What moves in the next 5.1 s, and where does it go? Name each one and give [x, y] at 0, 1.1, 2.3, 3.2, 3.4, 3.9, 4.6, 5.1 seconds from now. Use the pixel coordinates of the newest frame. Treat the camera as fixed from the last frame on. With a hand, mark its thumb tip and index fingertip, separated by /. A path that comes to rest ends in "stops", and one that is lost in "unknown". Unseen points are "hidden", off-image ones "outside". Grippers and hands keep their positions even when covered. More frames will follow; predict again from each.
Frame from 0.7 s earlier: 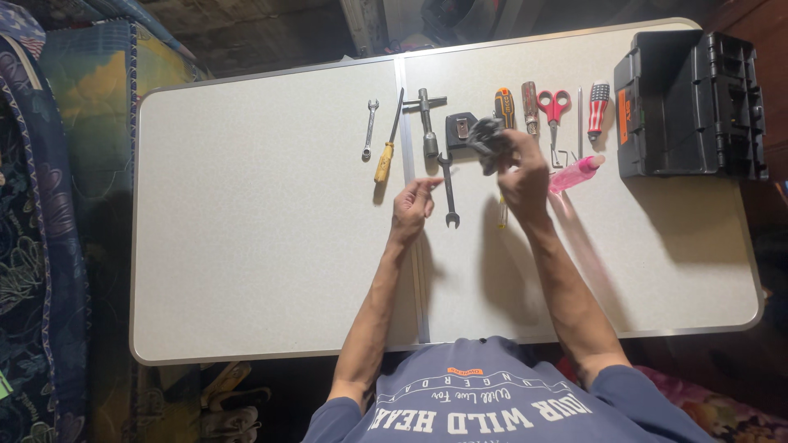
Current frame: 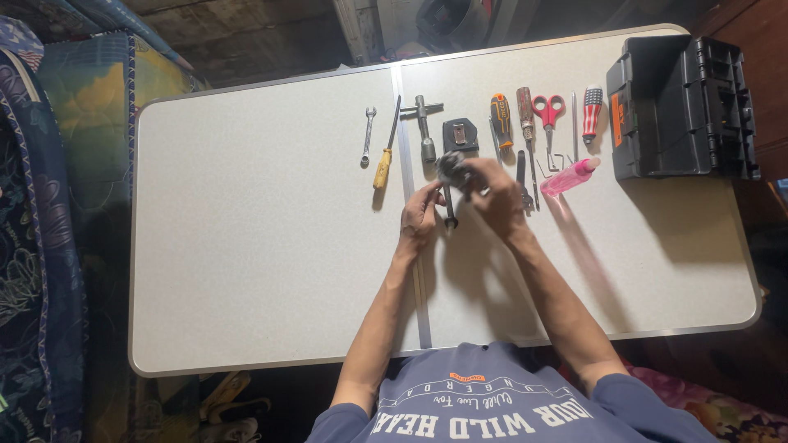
grey checkered cloth: [456, 171] [488, 141] [456, 173] [446, 188] [482, 148] [467, 159] [449, 183] [465, 168]
thin metal screwdriver shaft: hidden [457, 184] hidden hidden [451, 181] [451, 185] [432, 169] hidden
right hand: [471, 183]/[466, 161] [494, 155]/[501, 131] [468, 184]/[472, 160] [465, 195]/[462, 173] [495, 164]/[496, 144] [481, 169]/[482, 151] [465, 191]/[463, 169] [481, 181]/[479, 158]

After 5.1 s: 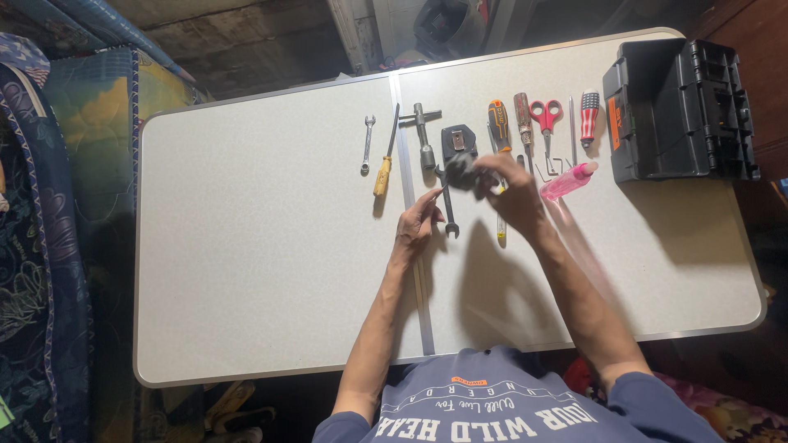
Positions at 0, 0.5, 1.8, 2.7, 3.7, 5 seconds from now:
grey checkered cloth: [464, 174] [482, 158] [479, 199] stops
thin metal screwdriver shaft: hidden hidden [412, 162] [445, 169] hidden [450, 161]
small translucent yellow screwdriver handle: [501, 226] [501, 226] [494, 205] [499, 167] [488, 195] [531, 184]
left hand: [431, 208]/[440, 189] [424, 198]/[433, 180] [430, 170]/[428, 163] [433, 184]/[430, 176] [437, 193]/[436, 189] [456, 163]/[456, 151]
right hand: [481, 186]/[479, 164] [496, 169]/[498, 145] [479, 211]/[472, 192] [497, 180]/[485, 167] [482, 185]/[473, 179] [492, 206]/[491, 182]

